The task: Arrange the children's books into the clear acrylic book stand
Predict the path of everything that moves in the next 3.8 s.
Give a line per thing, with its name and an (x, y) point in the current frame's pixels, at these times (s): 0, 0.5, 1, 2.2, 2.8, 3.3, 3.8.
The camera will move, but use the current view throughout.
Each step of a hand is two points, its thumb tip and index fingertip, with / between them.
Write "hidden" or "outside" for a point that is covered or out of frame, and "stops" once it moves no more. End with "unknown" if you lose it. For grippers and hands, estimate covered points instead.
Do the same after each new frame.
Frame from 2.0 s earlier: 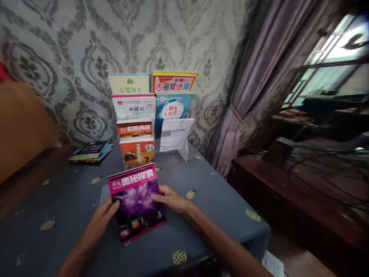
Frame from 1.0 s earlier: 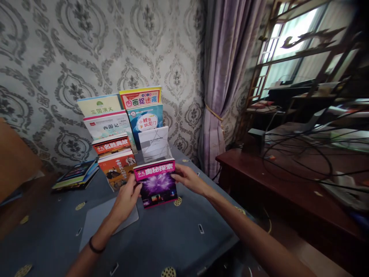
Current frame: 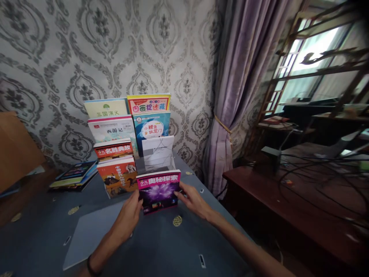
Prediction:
purple and magenta book with starburst cover: (159, 192) (157, 137) (158, 143) (157, 150) stops
left hand: (142, 197)/(146, 191) (139, 148)/(142, 148) (141, 150)/(145, 148) unknown
right hand: (173, 190)/(172, 191) (172, 137)/(168, 135) (170, 143)/(167, 140) (167, 147)/(165, 141) stops

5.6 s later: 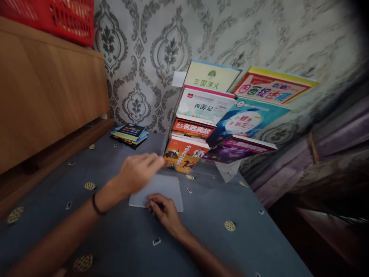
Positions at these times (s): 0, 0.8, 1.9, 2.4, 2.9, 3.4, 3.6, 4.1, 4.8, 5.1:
blue Earth book with black back cover: (129, 131) (129, 131) (128, 132) (129, 132) (129, 132) (127, 136) (127, 136) (129, 156) (132, 162) (168, 180)
left hand: (151, 166)/(156, 166) (139, 137)/(137, 135) (134, 139)/(136, 136) (140, 137)/(141, 139) (140, 139)/(140, 142) (138, 145)/(136, 141) (132, 142)/(132, 143) (133, 157)/(131, 155) (126, 158)/(124, 154) (154, 195)/(161, 183)
right hand: (149, 202)/(141, 200) (151, 205)/(145, 204) (151, 206)/(144, 206) (151, 205)/(144, 205) (151, 206)/(145, 206) (149, 207)/(143, 207) (149, 207)/(143, 207) (151, 209)/(143, 208) (155, 202)/(149, 195) (191, 179)/(172, 181)

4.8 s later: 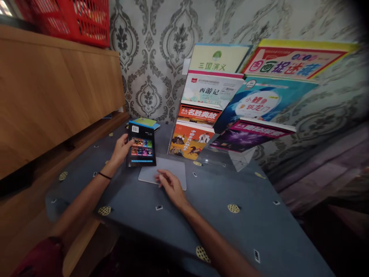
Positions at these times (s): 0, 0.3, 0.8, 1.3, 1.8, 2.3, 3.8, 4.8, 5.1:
blue Earth book with black back cover: (142, 145) (170, 157) (174, 190) (156, 180) (184, 191) (183, 190) (183, 191) (186, 184) (183, 183)
left hand: (136, 140)/(135, 138) (156, 166)/(163, 158) (159, 183)/(160, 175) (142, 171)/(143, 163) (178, 194)/(180, 185) (176, 190)/(176, 181) (163, 171)/(162, 164) (164, 184)/(164, 165) (163, 188)/(165, 167)
right hand: (159, 175)/(155, 171) (193, 159)/(176, 161) (191, 176)/(192, 171) (172, 169)/(175, 161) (196, 176)/(196, 171) (177, 182)/(176, 170) (153, 203)/(148, 192) (179, 190)/(187, 179) (188, 190)/(195, 177)

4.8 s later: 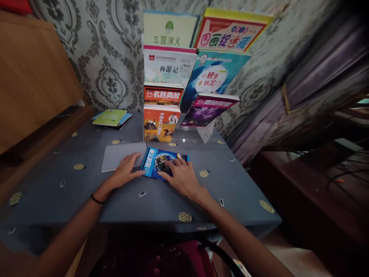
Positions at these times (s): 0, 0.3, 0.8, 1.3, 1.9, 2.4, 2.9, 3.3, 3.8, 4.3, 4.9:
blue Earth book with black back cover: (165, 165) (162, 166) (152, 178) (153, 177) (155, 179) (153, 178) (153, 177) (154, 177) (154, 177) (153, 178) (150, 169)
left hand: (144, 171)/(142, 154) (144, 175)/(143, 156) (137, 162)/(138, 156) (133, 163)/(135, 151) (137, 162)/(139, 157) (137, 163)/(139, 157) (137, 163)/(138, 157) (136, 163)/(139, 157) (140, 170)/(139, 159) (145, 191)/(138, 172) (142, 174)/(139, 166)
right hand: (159, 173)/(165, 161) (168, 171)/(172, 157) (164, 182)/(166, 176) (131, 171)/(128, 161) (151, 161)/(150, 152) (163, 182)/(160, 168) (170, 204)/(163, 185) (140, 229)/(134, 206) (165, 210)/(161, 189) (165, 211)/(161, 189) (168, 210)/(167, 186)

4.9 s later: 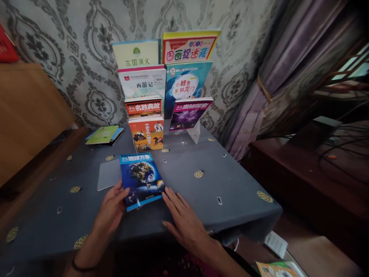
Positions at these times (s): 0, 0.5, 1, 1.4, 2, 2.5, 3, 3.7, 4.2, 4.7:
blue Earth book with black back cover: (142, 179) (150, 181) (151, 184) (152, 185) (151, 187) (150, 188) (148, 188) (148, 187) (149, 185) (146, 176)
left hand: (132, 186)/(131, 178) (129, 206)/(147, 188) (138, 213)/(149, 201) (135, 212)/(149, 199) (133, 193)/(135, 185) (128, 186)/(127, 177) (128, 186)/(126, 177) (154, 204)/(156, 188) (150, 203)/(156, 192) (127, 187)/(132, 189)
right hand: (167, 218)/(160, 194) (176, 209)/(177, 186) (132, 214)/(128, 193) (120, 196)/(119, 184) (138, 184)/(133, 176) (139, 185)/(134, 175) (159, 179)/(157, 168) (162, 179)/(158, 169) (167, 194)/(161, 182) (158, 179)/(158, 177)

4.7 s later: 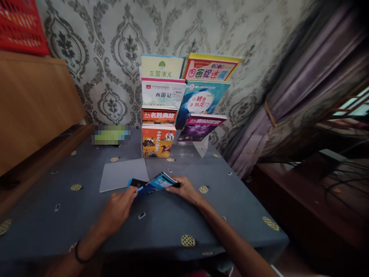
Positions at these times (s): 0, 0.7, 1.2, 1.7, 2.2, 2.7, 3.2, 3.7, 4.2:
blue Earth book with black back cover: (154, 185) (143, 178) (143, 177) (157, 173) (172, 153) (222, 118) (218, 118) (212, 120) (208, 122)
left hand: (135, 193)/(139, 196) (126, 169)/(126, 179) (127, 170)/(128, 178) (139, 177)/(140, 180) (158, 160)/(154, 164) (197, 124)/(194, 128) (197, 123)/(196, 127) (194, 123)/(192, 129) (192, 123)/(190, 129)
right hand: (165, 189)/(164, 186) (161, 169)/(150, 174) (159, 176)/(157, 182) (176, 175)/(173, 180) (191, 151)/(186, 153) (232, 121)/(226, 115) (231, 121)/(226, 117) (225, 122)/(222, 119) (221, 124)/(218, 121)

